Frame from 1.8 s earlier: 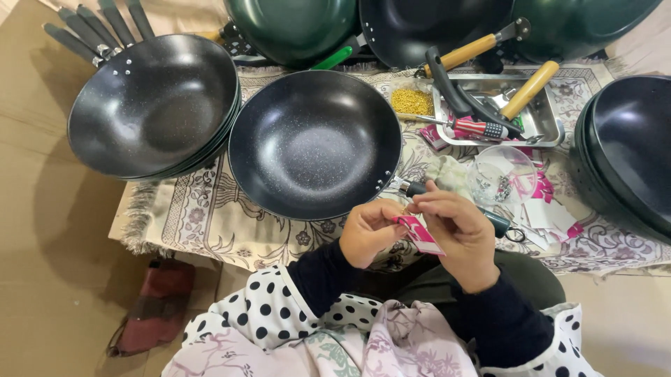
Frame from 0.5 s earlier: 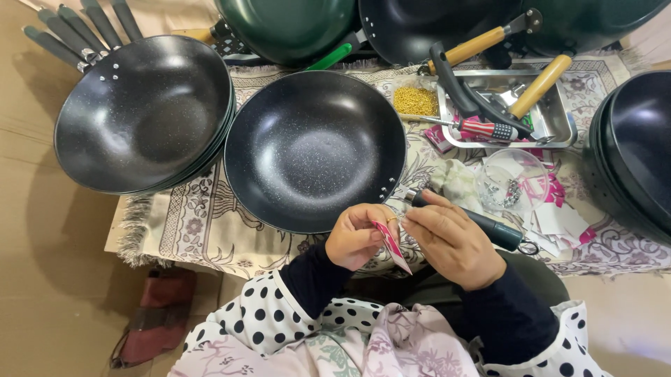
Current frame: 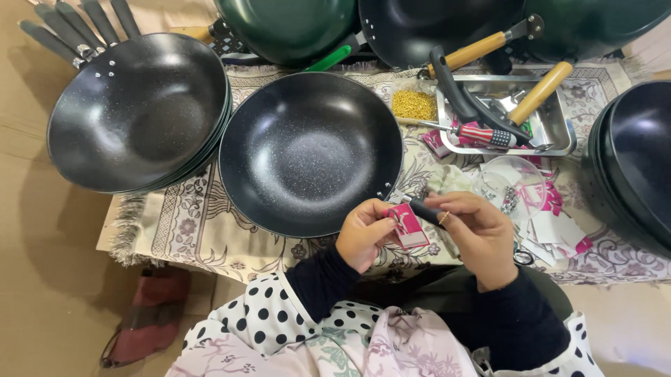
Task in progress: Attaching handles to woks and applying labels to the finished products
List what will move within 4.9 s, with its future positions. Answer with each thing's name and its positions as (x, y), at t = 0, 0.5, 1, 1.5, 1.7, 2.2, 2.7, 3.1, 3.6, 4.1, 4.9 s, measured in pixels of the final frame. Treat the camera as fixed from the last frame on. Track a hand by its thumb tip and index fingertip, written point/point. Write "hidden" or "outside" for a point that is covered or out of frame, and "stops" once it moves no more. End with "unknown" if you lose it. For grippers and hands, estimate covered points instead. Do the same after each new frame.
pink and white paper tag: (409, 226) (423, 233) (426, 236) (427, 236) (425, 235) (435, 245) (457, 269) (476, 288) (483, 291) (479, 282) (477, 281)
short gold bead chain: (443, 217) (436, 218) (428, 216) (428, 216) (426, 215) (435, 224) hidden hidden hidden hidden (499, 262)
left hand: (398, 222)/(393, 219) (416, 226)/(417, 214) (422, 229)/(425, 213) (424, 228)/(426, 213) (424, 228)/(425, 213) (433, 237)/(432, 221) (454, 252)/(457, 245) (476, 269)/(476, 265) (480, 273)/(482, 269) (488, 277)/(486, 266) (486, 275)/(484, 260)
right hand: (439, 212)/(442, 206) (441, 220)/(440, 214) (438, 219)/(437, 214) (437, 219)/(434, 215) (435, 220)/(433, 217) (443, 229)/(439, 221) (476, 253)/(468, 249) (494, 274)/(488, 268) (502, 278)/(501, 272) (513, 276)/(512, 272) (508, 269)/(508, 265)

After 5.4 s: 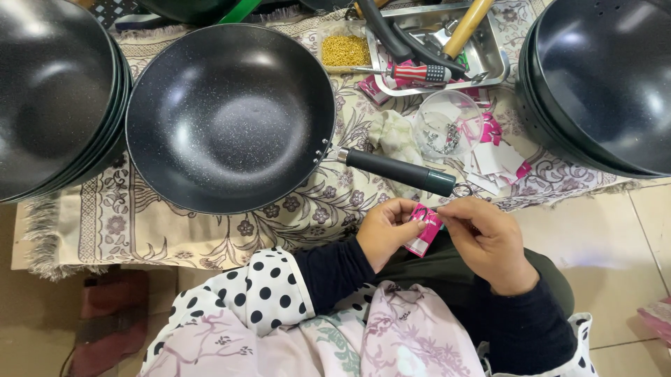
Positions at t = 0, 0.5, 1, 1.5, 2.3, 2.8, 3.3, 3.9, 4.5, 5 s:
pink and white paper tag: (423, 231) (423, 235) (419, 242) (422, 254) (426, 257) (425, 253) (429, 250) (438, 235) (451, 247) (442, 245)
left hand: (430, 225)/(427, 210) (424, 227)/(423, 205) (413, 212)/(426, 208) (432, 241)/(433, 238) (432, 238)/(434, 234) (428, 236)/(436, 229) (429, 234)/(434, 228) (435, 235)/(439, 232) (441, 243)/(444, 245) (441, 236)/(443, 235)
right hand: (443, 215)/(441, 211) (438, 221)/(430, 216) (436, 228)/(430, 218) (437, 238)/(432, 235) (435, 239)/(429, 236) (435, 236)/(430, 229) (436, 232)/(440, 223) (437, 236)/(439, 225) (441, 247)/(438, 243) (445, 247)/(438, 241)

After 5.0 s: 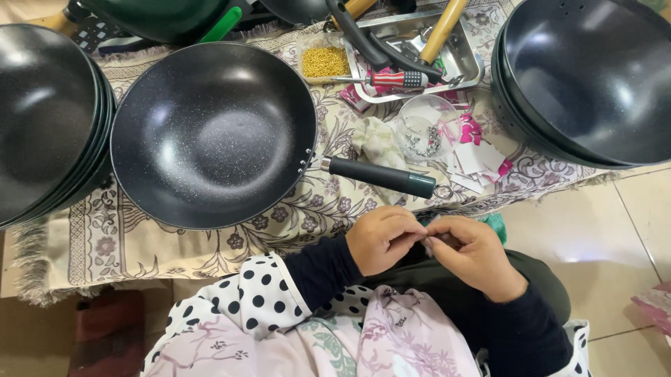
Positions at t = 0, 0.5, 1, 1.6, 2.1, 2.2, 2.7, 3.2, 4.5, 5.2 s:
pink and white paper tag: (427, 241) (447, 211) (447, 211) (452, 216) (457, 221) (456, 219) (456, 217) (445, 213) (441, 214) (435, 210)
left hand: (424, 232)/(426, 231) (433, 222)/(439, 215) (442, 204)/(448, 210) (447, 206)/(445, 208) (449, 205)/(448, 208) (449, 204)/(448, 206) (450, 215)/(447, 207) (436, 214)/(433, 211) (439, 202)/(435, 200) (432, 196)/(429, 196)
right hand: (430, 243)/(423, 238) (457, 216)/(457, 210) (451, 201)/(453, 197) (442, 206)/(445, 202) (476, 209)/(463, 203) (475, 207)/(465, 204) (480, 216)/(475, 209) (469, 215)/(464, 212) (444, 206)/(443, 207) (449, 198)/(440, 200)

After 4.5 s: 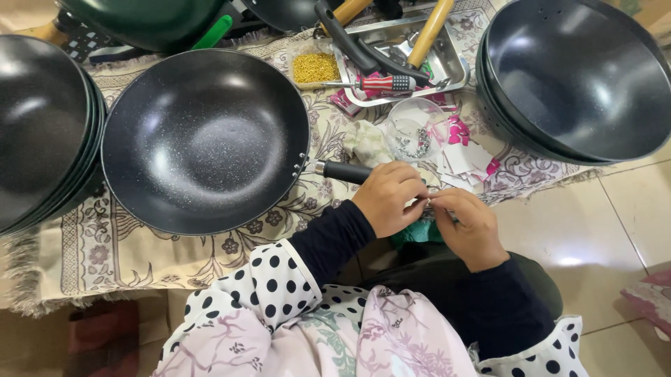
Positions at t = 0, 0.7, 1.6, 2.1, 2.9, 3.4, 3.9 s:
pink and white paper tag: (428, 209) (422, 207) (427, 199) (430, 196) (431, 193) (432, 191) (426, 199)
left hand: (425, 198)/(422, 197) (419, 193)/(416, 193) (424, 185)/(421, 186) (431, 183)/(425, 184) (433, 190)/(425, 193) (430, 186)/(425, 188) (429, 180)/(423, 185)
right hand: (431, 203)/(429, 203) (435, 194)/(427, 197) (444, 190)/(440, 182) (446, 194)/(451, 196) (439, 189)/(447, 194) (442, 185)/(447, 179) (429, 188)/(430, 178)

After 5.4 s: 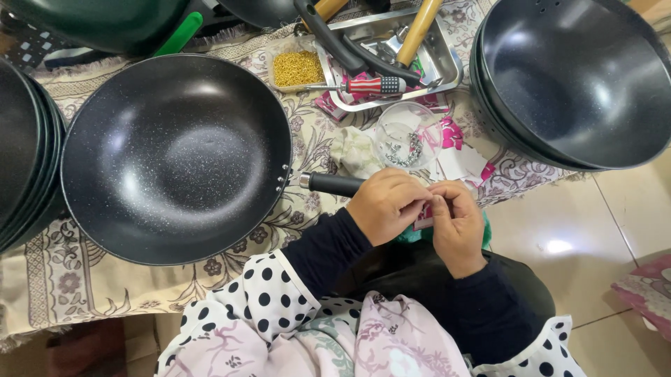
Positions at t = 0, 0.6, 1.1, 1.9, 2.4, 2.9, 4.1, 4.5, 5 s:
pink and white paper tag: (425, 216) (425, 223) (425, 225) (424, 222) (424, 227) (423, 225) (424, 232) (423, 223) (428, 216)
right hand: (436, 194)/(433, 197) (432, 201)/(432, 199) (430, 202)/(430, 199) (430, 203)/(432, 199) (429, 205)/(430, 201) (429, 207)/(432, 205) (427, 209)/(430, 208) (432, 207)/(434, 209) (451, 198)/(443, 198)

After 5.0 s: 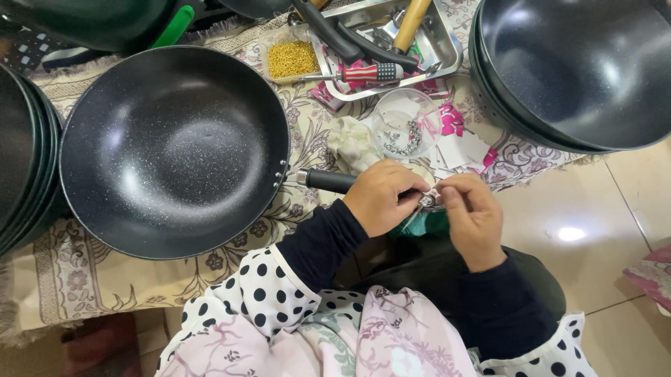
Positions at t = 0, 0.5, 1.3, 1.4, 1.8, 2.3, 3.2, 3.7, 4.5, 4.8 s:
pink and white paper tag: (426, 204) (418, 213) (407, 215) (409, 214) (415, 213) (422, 210) (427, 218) (426, 225) hidden hidden
left hand: (421, 192)/(426, 189) (423, 191)/(425, 188) (425, 191)/(425, 188) (425, 191)/(426, 189) (426, 193)/(427, 189) (424, 192)/(426, 189) (426, 195)/(425, 206) (422, 207)/(423, 207) stops
right hand: (448, 186)/(440, 186) (430, 206)/(424, 193) (405, 226)/(409, 198) (404, 224)/(407, 198) (405, 211)/(411, 199) (431, 212)/(436, 203) (438, 212)/(439, 208) (434, 209)/(437, 207) (432, 212)/(435, 208) (434, 215)/(431, 214)

